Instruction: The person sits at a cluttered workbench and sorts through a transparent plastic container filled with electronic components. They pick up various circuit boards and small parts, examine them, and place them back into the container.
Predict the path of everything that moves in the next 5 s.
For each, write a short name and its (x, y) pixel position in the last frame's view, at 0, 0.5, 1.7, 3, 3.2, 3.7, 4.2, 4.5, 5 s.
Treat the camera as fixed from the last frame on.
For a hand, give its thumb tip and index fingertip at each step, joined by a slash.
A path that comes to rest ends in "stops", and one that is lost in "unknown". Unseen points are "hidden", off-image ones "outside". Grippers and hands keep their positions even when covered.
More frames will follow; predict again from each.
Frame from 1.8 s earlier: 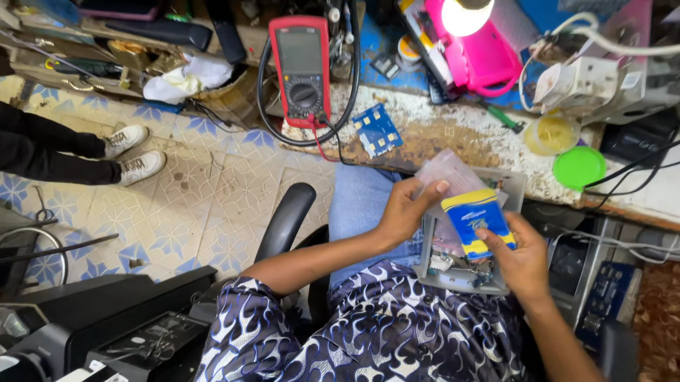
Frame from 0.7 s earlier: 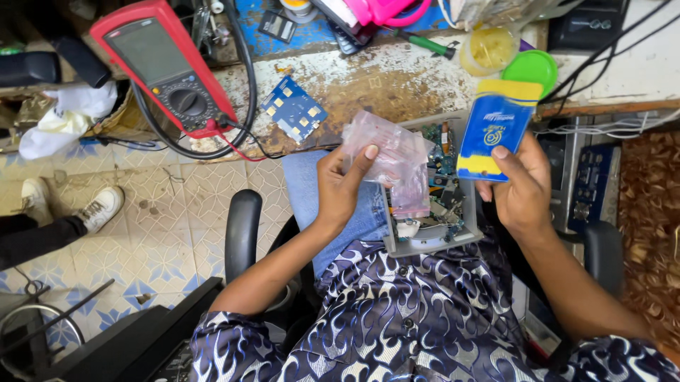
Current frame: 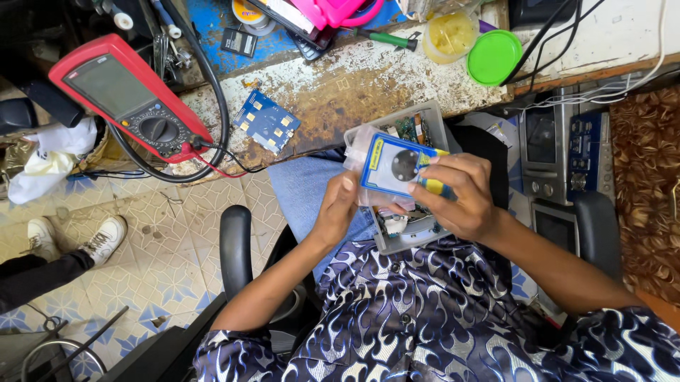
blue and yellow packet: (404, 168) (322, 128) (349, 95) stops
crumpled translucent plastic bags: (370, 170) (297, 131) (348, 93) stops
narrow dark blue circuit board: hidden hidden hidden (468, 147) (466, 149) (435, 183) (390, 208) (388, 207) (396, 219)
left hand: (349, 181)/(393, 183) (309, 139)/(315, 153) (342, 161)/(356, 142) (401, 193)/(382, 196) (402, 193)/(383, 195) (405, 205)/(406, 177) (392, 200)/(395, 189) (385, 198)/(388, 187) (385, 232)/(389, 232)
right hand: (418, 191)/(409, 192) (477, 132)/(459, 135) (430, 146)/(429, 138) (475, 157)/(450, 155) (474, 160)/(452, 166) (449, 180)/(444, 208) (398, 215)/(387, 239) (411, 206)/(397, 219) (417, 213)/(398, 211)

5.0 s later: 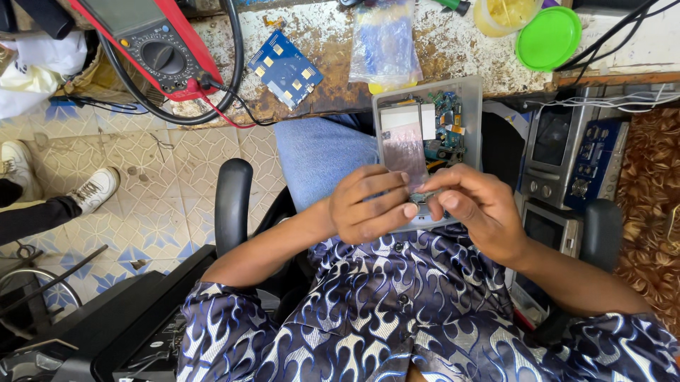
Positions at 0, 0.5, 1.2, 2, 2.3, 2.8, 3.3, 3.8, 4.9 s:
pink plastic sleeve with red print: (404, 152) (404, 152) (416, 167) (414, 130) (406, 135) (389, 137) (387, 137) (386, 137) (391, 115)
black phone touchscreen frame: hidden (407, 143) (407, 143) (407, 143) (407, 143) (407, 132) (452, 121) (446, 116) (435, 138)
narrow dark blue circuit board: (422, 197) (420, 210) (475, 141) (461, 131) hidden hidden hidden hidden hidden
left hand: (409, 210)/(415, 210) (411, 219)/(408, 227) (428, 170)/(424, 133) (413, 143)/(423, 116) (400, 134)/(409, 112) (387, 130)/(400, 114) (421, 162)/(410, 110) (414, 147)/(408, 111) (403, 137)/(397, 123)
right hand: (445, 195)/(422, 190) (441, 214)/(424, 199) (492, 141)/(485, 134) (473, 146)/(475, 136) (460, 127)/(451, 120) (413, 172)/(417, 137) (466, 120)/(459, 114) (485, 116)/(463, 118) (450, 150)/(436, 136)

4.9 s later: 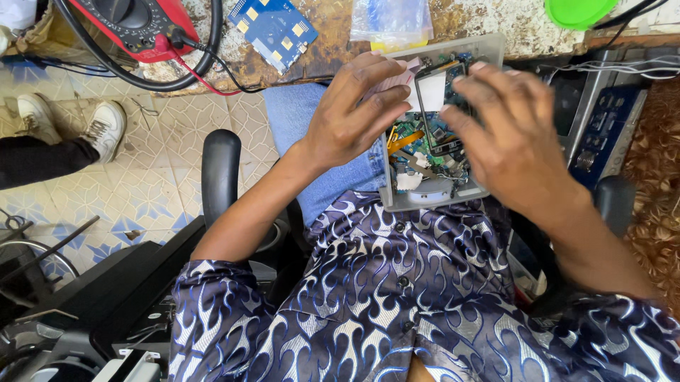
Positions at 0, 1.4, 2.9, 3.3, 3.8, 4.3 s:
pink plastic sleeve with red print: (397, 81) (395, 79) (395, 79) (393, 98) (405, 135) (412, 137)
small green circuit board: (433, 141) (433, 141) (465, 157) (456, 133) (437, 152) (437, 152)
left hand: (408, 106)/(402, 90) (405, 108)/(400, 92) (404, 106)/(399, 94) (403, 135)/(406, 87) (412, 121)/(414, 95) (419, 126)/(422, 71)
right hand: (460, 121)/(445, 104) (456, 133)/(455, 101) (477, 153)/(487, 164) (473, 129)/(471, 134) (444, 140)/(448, 110) (418, 152)/(437, 82)

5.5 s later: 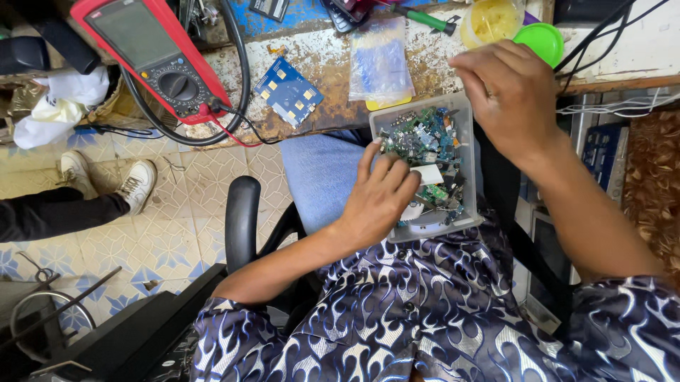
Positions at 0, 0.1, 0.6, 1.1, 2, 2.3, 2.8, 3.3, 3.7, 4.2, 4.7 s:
pink plastic sleeve with red print: hidden hidden (423, 175) (383, 151) (389, 114) (379, 102) (395, 57) (386, 52) stops
white rectangular card: (426, 175) (428, 175) (425, 166) (388, 143) (384, 123) (376, 114) (406, 39) (401, 31) stops
black phone touchscreen frame: (438, 81) (418, 57) (407, 51) (423, 49) stops
left hand: (415, 177)/(408, 181) (417, 178)/(410, 184) (408, 183)/(410, 169) (369, 145)/(370, 150) (345, 135)/(356, 122) (326, 127)/(339, 136) (353, 143)/(361, 150) (372, 149)/(362, 118) (373, 141)/(366, 126) (369, 126)/(365, 117) (361, 112)/(353, 101)
right hand: (455, 67)/(450, 64) (438, 49)/(435, 41) (424, 74)/(419, 53) (407, 135)/(381, 93) (389, 100)/(380, 73) (383, 87)/(374, 59) (403, 53)/(400, 6) (411, 49)/(409, 7) (431, 88)/(421, 75) (435, 113)/(441, 74) (413, 145)/(400, 136)

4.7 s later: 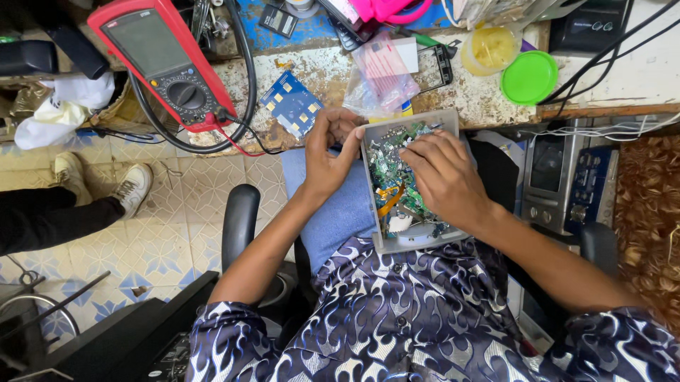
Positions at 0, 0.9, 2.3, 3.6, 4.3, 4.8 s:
left hand: (361, 128)/(353, 117) (364, 129)/(365, 124) stops
right hand: (410, 162)/(398, 152) (413, 156)/(393, 137) (429, 161)/(430, 152) (450, 154)/(450, 147) (436, 151)/(435, 155) (403, 166)/(384, 150)

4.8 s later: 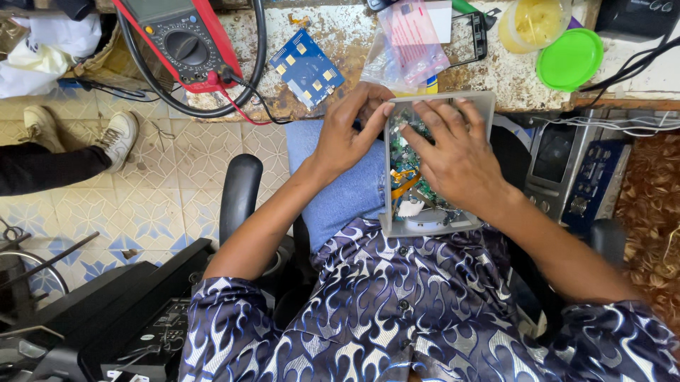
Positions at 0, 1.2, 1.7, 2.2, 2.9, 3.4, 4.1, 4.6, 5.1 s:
thin metallic part with white tab: hidden hidden hidden hidden (427, 163) (448, 135) (441, 126) (439, 113) (442, 109)
right hand: (424, 148)/(404, 128) (438, 148)/(404, 143) (455, 136)/(433, 132) (422, 154)/(418, 137) (422, 172)/(428, 149) (446, 134)/(465, 130) (461, 132)/(457, 137) (453, 141)/(442, 135) (420, 163)/(422, 165)

